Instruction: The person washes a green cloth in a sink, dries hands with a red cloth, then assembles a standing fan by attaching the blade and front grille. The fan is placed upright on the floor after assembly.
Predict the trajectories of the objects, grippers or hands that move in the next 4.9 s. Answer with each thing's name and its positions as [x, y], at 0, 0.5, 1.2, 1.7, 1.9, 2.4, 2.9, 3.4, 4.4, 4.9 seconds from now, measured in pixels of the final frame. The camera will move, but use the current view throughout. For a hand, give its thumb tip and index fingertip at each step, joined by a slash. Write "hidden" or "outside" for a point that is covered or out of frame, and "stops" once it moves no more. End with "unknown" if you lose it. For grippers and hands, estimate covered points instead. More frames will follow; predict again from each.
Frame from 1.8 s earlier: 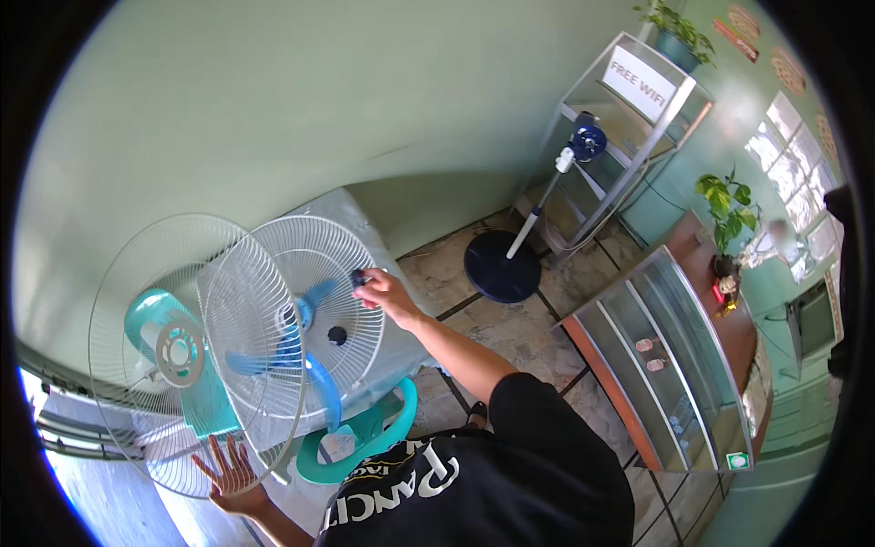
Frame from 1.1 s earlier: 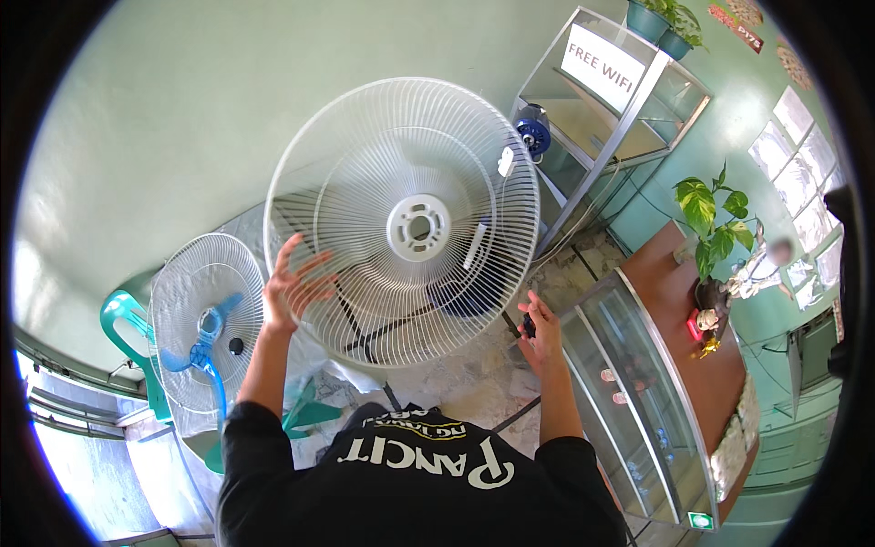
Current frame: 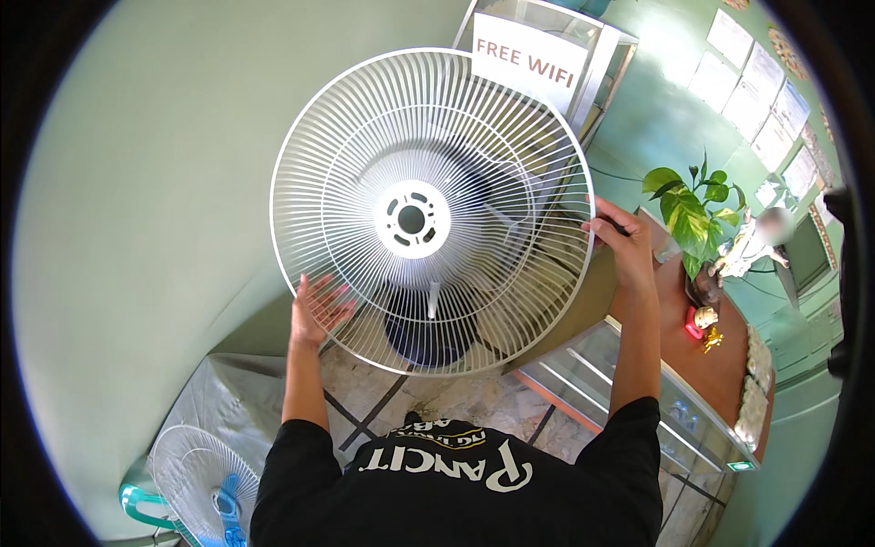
white rear fan grille: [417, 216] [450, 198] [464, 218] [456, 200] [456, 197] [455, 194] stops
dark blue grille lock nut: [618, 227] [549, 305] [571, 250] [559, 223] [558, 219] [562, 209] hidden hidden hidden hidden
left hand: [298, 278]/[329, 276] [366, 300]/[392, 285] [344, 239]/[357, 245] [345, 226]/[357, 230] [345, 224]/[359, 228] [360, 226]/[362, 227] [359, 219]/[361, 224] [362, 224]/[363, 228] [368, 229]/[369, 235] [363, 223]/[361, 229]
right hand: [597, 220]/[592, 200] [540, 303]/[544, 286] [558, 248]/[557, 239] [547, 220]/[547, 214] [546, 215]/[547, 210] [548, 206]/[548, 202] [546, 210]/[546, 208] [549, 202]/[549, 199] [553, 197]/[553, 194] [548, 203]/[549, 200]

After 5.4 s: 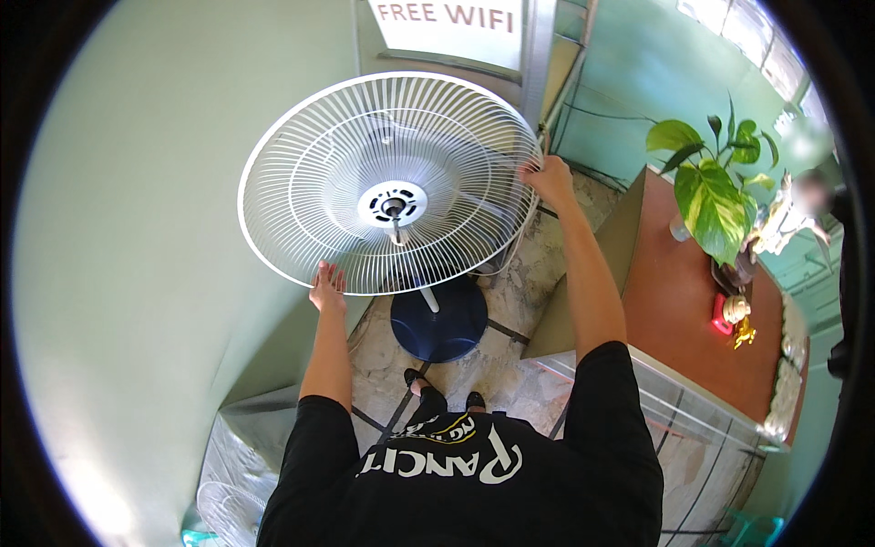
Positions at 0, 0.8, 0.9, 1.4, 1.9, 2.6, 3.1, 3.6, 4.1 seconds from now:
white rear fan grille: [392, 197] [388, 198] [391, 199] [423, 196] [425, 192] stops
dark blue grille lock nut: hidden [569, 197] [556, 221] [479, 313] [456, 297] [434, 286] [413, 215] [419, 223] [417, 207]
left hand: [321, 262]/[325, 264] [314, 259]/[316, 259] [316, 259]/[318, 258] [333, 261]/[335, 259] [335, 251]/[340, 251] [337, 245]/[342, 245] [341, 248]/[344, 247] stops
right hand: [522, 173]/[525, 169] [547, 192]/[561, 176] [545, 218]/[545, 207] [494, 307]/[489, 306] [472, 298]/[472, 278] [433, 299]/[441, 272] [404, 229]/[423, 204] [412, 232]/[430, 208] [418, 222]/[428, 201]

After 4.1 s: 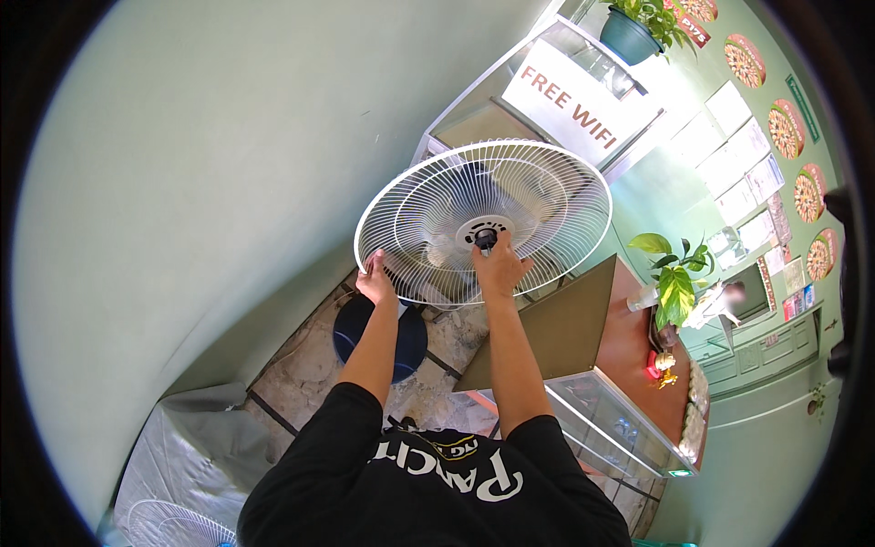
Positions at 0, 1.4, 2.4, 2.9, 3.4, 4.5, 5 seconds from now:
right hand: [479, 251]/[500, 238] [506, 245]/[497, 247] [479, 249]/[504, 225] [500, 237]/[492, 244] [477, 240]/[495, 252] [484, 236]/[491, 261] [490, 235]/[491, 255]

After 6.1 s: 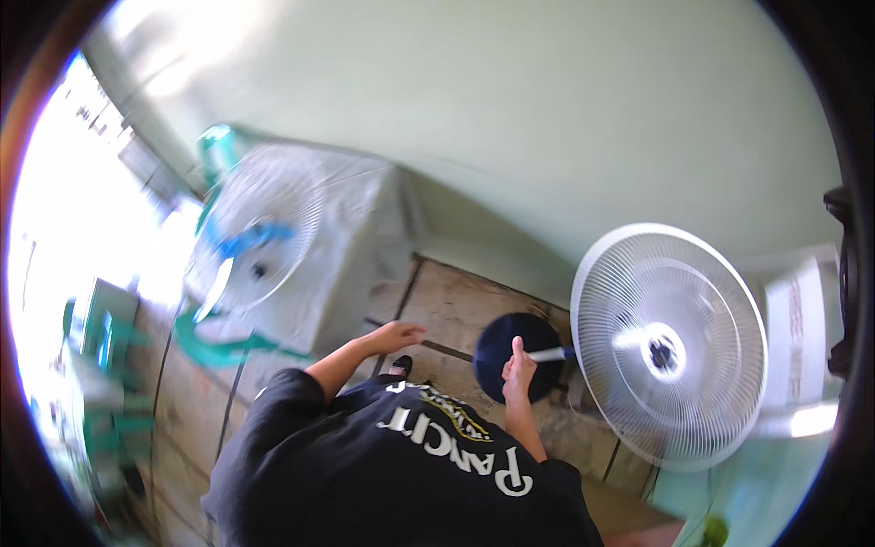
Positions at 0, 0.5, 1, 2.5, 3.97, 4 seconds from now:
translucent blue fan blade: [239, 242] [239, 242] [242, 252] [510, 400] [546, 463] [549, 462]
black blade cap knob: [258, 271] [258, 271] [270, 273] [495, 416] [505, 459] [507, 459]
left hand: [421, 339]/[422, 332] [266, 306]/[271, 303] [234, 243]/[243, 257] [504, 418]/[524, 393] [640, 364]/[622, 367] [640, 362]/[619, 364]
right hand: [519, 338]/[517, 364] [330, 262]/[341, 279] [271, 282]/[266, 270] [487, 394]/[529, 403] [532, 462]/[541, 468] [535, 461]/[544, 467]

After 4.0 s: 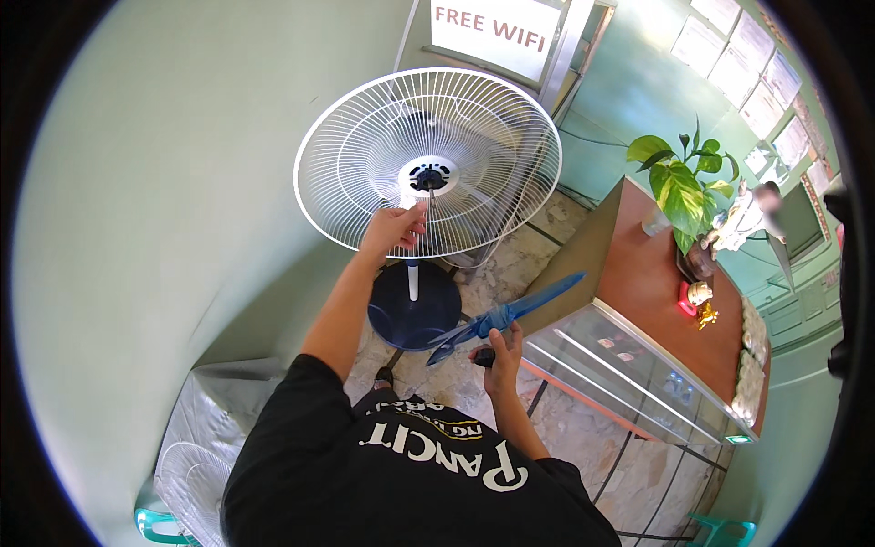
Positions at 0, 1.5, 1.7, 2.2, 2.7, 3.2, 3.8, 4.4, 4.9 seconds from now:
translucent blue fan blade: [498, 319] [442, 216] [443, 213] [435, 197] [441, 238] [483, 270] [516, 259] [481, 223] [471, 235]
black blade cap knob: [484, 357] [432, 263] [434, 259] [432, 242] [434, 281] [490, 306] [528, 304] [489, 268] [490, 272]
left hand: [424, 204]/[422, 224] [422, 113]/[432, 115] [423, 115]/[433, 117] [424, 111]/[432, 116] [412, 101]/[415, 102] [383, 214]/[412, 159] [410, 226]/[438, 215] [388, 221]/[419, 214] [385, 248]/[399, 212]
right hand: [492, 333]/[506, 320] [460, 233]/[449, 230] [454, 226]/[458, 228] [447, 202]/[449, 210] [461, 243]/[457, 247] [482, 303]/[500, 259] [513, 290]/[549, 261] [469, 251]/[507, 211] [470, 253]/[506, 242]

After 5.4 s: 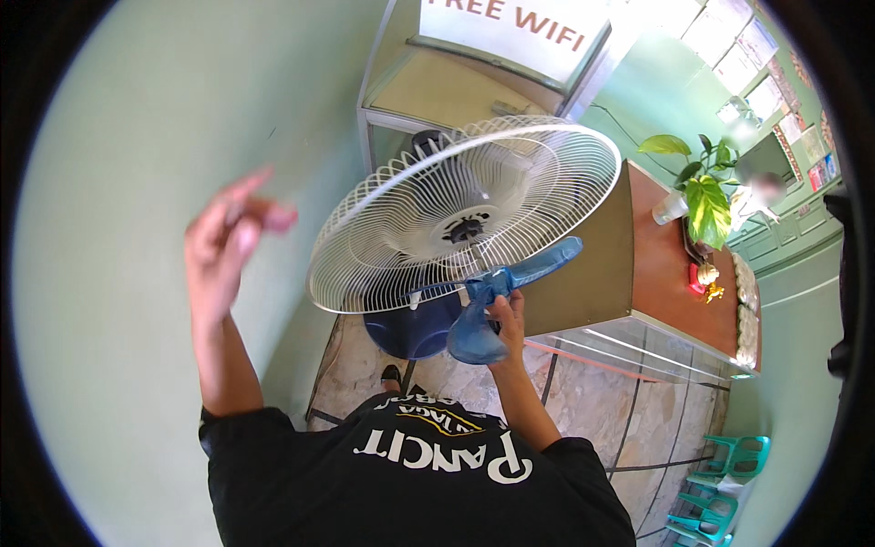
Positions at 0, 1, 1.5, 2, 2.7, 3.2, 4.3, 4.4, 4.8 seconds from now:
translucent blue fan blade: [489, 289] [484, 252] [478, 252] [478, 252] [475, 250] [472, 246] stops
black blade cap knob: [536, 327] [481, 305] [511, 326] [519, 337] [493, 270] [482, 262] [484, 259] [482, 261] [481, 265]
left hand: [260, 232]/[267, 178] [430, 121]/[433, 134] [280, 93]/[296, 76] [442, 335]/[453, 282] [431, 244]/[416, 239] [428, 239]/[417, 250] stops
right hand: [500, 297]/[506, 283] [493, 262]/[496, 265] [538, 307]/[518, 300] [539, 332]/[527, 319] [484, 277]/[502, 260] [472, 271]/[493, 251] [477, 274]/[495, 257] [472, 280]/[485, 259] [492, 292]/[499, 261]

